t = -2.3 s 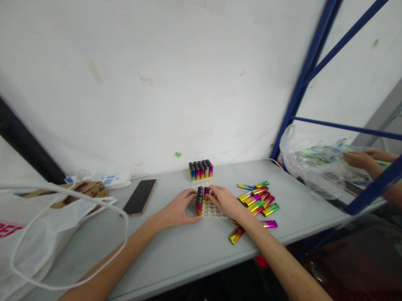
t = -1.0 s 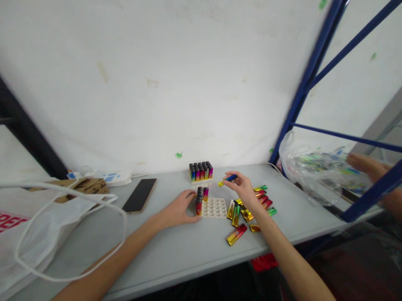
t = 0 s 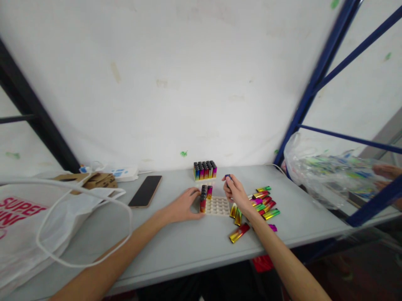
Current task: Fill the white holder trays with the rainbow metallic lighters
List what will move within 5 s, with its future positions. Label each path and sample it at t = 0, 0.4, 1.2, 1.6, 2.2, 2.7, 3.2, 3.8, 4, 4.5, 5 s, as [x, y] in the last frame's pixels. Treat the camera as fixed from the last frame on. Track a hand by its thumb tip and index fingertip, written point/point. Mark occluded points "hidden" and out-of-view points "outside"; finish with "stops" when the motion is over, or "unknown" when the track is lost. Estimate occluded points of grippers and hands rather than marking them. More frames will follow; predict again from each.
blue-gold metallic lighter: [228, 181] [232, 187] [220, 184] [214, 192] [210, 193] stops
green-gold metallic lighter: [264, 189] [264, 189] [264, 189] [264, 189] [264, 189] [264, 189] [261, 189] [257, 187] [256, 188] [257, 190] [260, 178]
right hand: [226, 177]/[224, 184] [230, 178]/[233, 192] [222, 183]/[216, 186] [216, 186]/[216, 187] [208, 198]/[213, 198] [224, 192]/[226, 195] [264, 187]/[259, 187] [260, 185]/[257, 185] [259, 187]/[257, 185] [261, 189]/[259, 188] [259, 178]/[260, 176]

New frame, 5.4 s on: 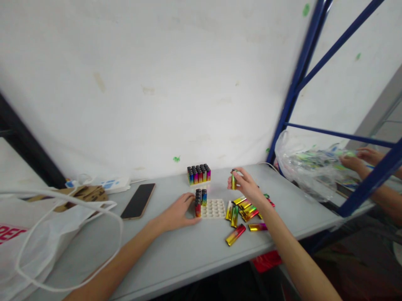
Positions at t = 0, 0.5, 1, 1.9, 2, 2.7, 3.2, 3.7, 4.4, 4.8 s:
green-gold metallic lighter: [234, 180] [222, 189] [222, 190] [207, 202] stops
silver-gold metallic lighter: [240, 200] [240, 200] [240, 200] [240, 200] [240, 200] [240, 200] [237, 194] [236, 181] [232, 183] [224, 185]
right hand: [233, 173]/[232, 174] [214, 187]/[220, 196] [214, 189]/[219, 196] [204, 200]/[212, 206] [203, 200]/[210, 205] [230, 194]/[229, 195] [239, 196]/[240, 194] [232, 175]/[233, 183] [231, 175]/[233, 188] [223, 178]/[226, 192]

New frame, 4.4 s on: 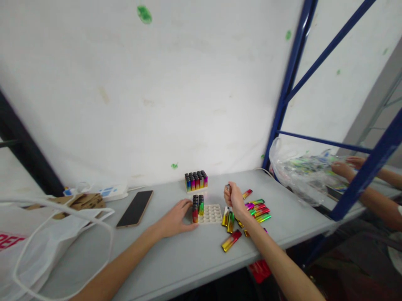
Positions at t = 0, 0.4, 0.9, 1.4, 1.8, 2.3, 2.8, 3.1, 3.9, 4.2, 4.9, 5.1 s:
silver-gold metallic lighter: [229, 189] [221, 192] [213, 190] [203, 209] [203, 213] [202, 209] stops
purple-gold metallic lighter: hidden hidden hidden hidden hidden hidden [241, 203] [234, 187] [218, 188] [221, 190] [218, 193] [215, 200]
right hand: [227, 181]/[229, 194] [220, 184]/[222, 198] [213, 189]/[209, 195] [202, 207]/[206, 209] [201, 211]/[205, 213] [228, 209]/[226, 205] [243, 208]/[238, 207] [232, 190]/[228, 189] [213, 188]/[216, 197] [214, 188]/[221, 199] [211, 192]/[216, 200] [209, 203]/[218, 210]

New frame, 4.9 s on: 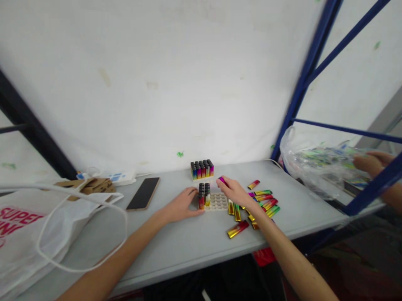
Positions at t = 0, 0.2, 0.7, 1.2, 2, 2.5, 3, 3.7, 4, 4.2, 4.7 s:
purple-gold metallic lighter: [224, 181] [221, 188] [210, 200] [210, 200] [205, 202] stops
red-gold metallic lighter: [254, 185] [254, 185] [254, 185] [254, 185] [254, 184] [251, 174] [237, 173] [233, 180] [233, 181] [232, 181] [215, 183]
right hand: [217, 180]/[222, 189] [215, 192]/[224, 198] [208, 202]/[213, 206] [207, 202]/[211, 201] [257, 185]/[249, 184] [250, 177]/[251, 177] [233, 170]/[232, 175] [230, 171]/[234, 185] [230, 174]/[233, 185] [229, 174]/[233, 186] [214, 182]/[212, 184]

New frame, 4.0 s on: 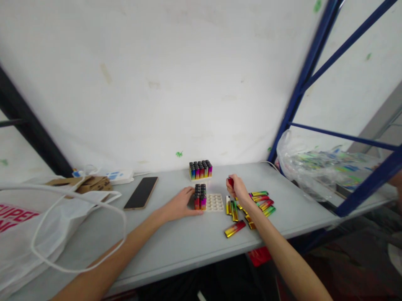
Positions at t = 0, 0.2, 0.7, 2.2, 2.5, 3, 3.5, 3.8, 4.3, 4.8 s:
red-gold metallic lighter: [231, 182] [230, 182] [214, 183] [208, 189] stops
magenta-gold metallic lighter: [245, 195] [245, 195] [245, 195] [243, 191] [233, 179] [221, 183] [226, 184] [221, 185] [212, 191] [210, 193]
right hand: [228, 175]/[232, 186] [227, 175]/[231, 187] [213, 183]/[211, 184] [241, 199]/[240, 195] [230, 183]/[230, 182] [219, 178]/[217, 185] [218, 181]/[225, 190] [213, 183]/[219, 191] [210, 193]/[215, 197] [208, 195]/[212, 197]

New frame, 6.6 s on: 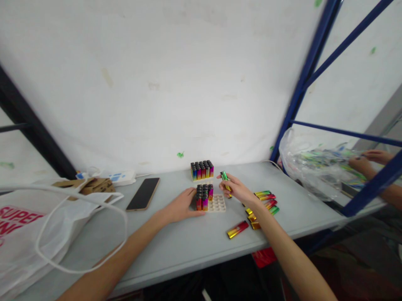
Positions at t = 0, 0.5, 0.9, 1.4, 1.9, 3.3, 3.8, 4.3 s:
green-gold metallic lighter: [226, 183] [226, 185] [223, 186] [219, 184] [213, 195] stops
silver-gold metallic lighter: hidden hidden hidden hidden hidden [226, 188] [229, 177] [229, 183]
right hand: [221, 182]/[218, 180] [217, 183]/[226, 192] [215, 184]/[223, 193] [214, 184]/[214, 188] [211, 193]/[218, 198] [226, 189]/[228, 189] [222, 179]/[220, 175] [226, 175]/[230, 188]

